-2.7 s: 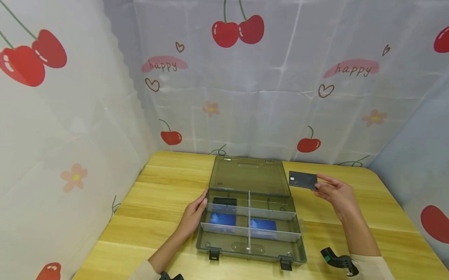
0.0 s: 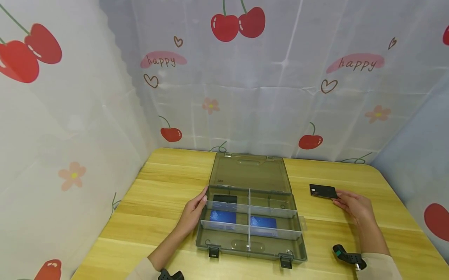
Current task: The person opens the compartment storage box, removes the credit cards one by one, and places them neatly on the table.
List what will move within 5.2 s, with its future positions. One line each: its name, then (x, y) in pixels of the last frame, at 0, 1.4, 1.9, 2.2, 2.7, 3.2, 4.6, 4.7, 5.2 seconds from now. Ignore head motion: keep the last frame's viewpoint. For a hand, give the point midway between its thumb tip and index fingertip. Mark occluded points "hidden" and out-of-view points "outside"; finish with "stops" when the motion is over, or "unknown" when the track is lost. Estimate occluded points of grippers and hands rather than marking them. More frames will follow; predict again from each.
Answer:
right hand: (337, 191) (340, 190) (342, 178) (340, 173) (331, 171) (314, 176) (285, 215) (285, 216) (281, 219)

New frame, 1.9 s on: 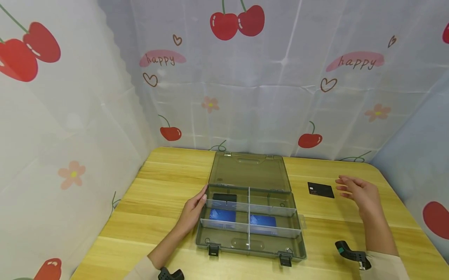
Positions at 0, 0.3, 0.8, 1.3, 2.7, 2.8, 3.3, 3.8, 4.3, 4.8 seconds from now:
right hand: (341, 176) (339, 172) (330, 170) (313, 174) (285, 213) (284, 214) (281, 217) (281, 213) (281, 213) (279, 210)

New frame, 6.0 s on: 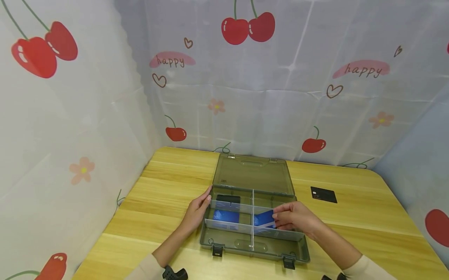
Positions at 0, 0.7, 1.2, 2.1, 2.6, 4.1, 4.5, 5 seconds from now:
blue credit card: (266, 221) (267, 219) (272, 216) (291, 197) (304, 187) (333, 176) (335, 176) (336, 179)
right hand: (274, 214) (276, 214) (285, 210) (306, 191) (318, 183) (347, 175) (351, 177) (351, 178)

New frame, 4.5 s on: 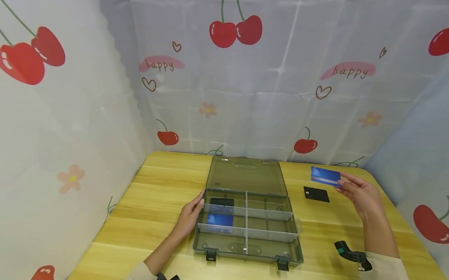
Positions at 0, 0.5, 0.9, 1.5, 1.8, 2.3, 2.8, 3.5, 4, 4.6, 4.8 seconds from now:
blue credit card: (326, 177) (327, 179) (328, 181) (329, 183) (334, 184) (340, 187) (344, 194) (343, 198) stops
right hand: (341, 177) (342, 178) (341, 180) (341, 183) (346, 184) (352, 187) (356, 194) (356, 199) stops

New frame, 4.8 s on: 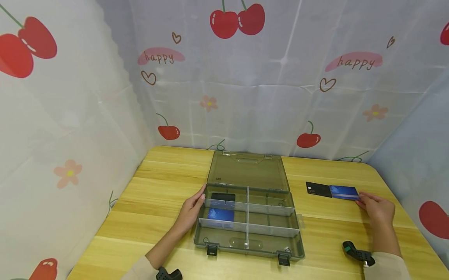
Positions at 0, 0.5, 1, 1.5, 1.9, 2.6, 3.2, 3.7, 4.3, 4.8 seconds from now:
right hand: (362, 195) (362, 193) (359, 192) (361, 190) (358, 179) (338, 166) (307, 171) (271, 186) (250, 198) (241, 202)

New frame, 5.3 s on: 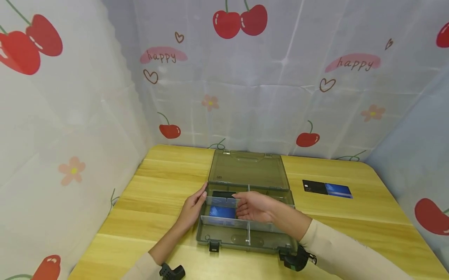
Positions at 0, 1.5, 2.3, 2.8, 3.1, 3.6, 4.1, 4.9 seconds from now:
blue credit card: (222, 215) (216, 214) (215, 211) (213, 210) (214, 209) (216, 209) (222, 205) (233, 202)
right hand: (237, 202) (231, 203) (229, 203) (222, 201) (220, 202) (227, 201) (234, 196) (246, 194)

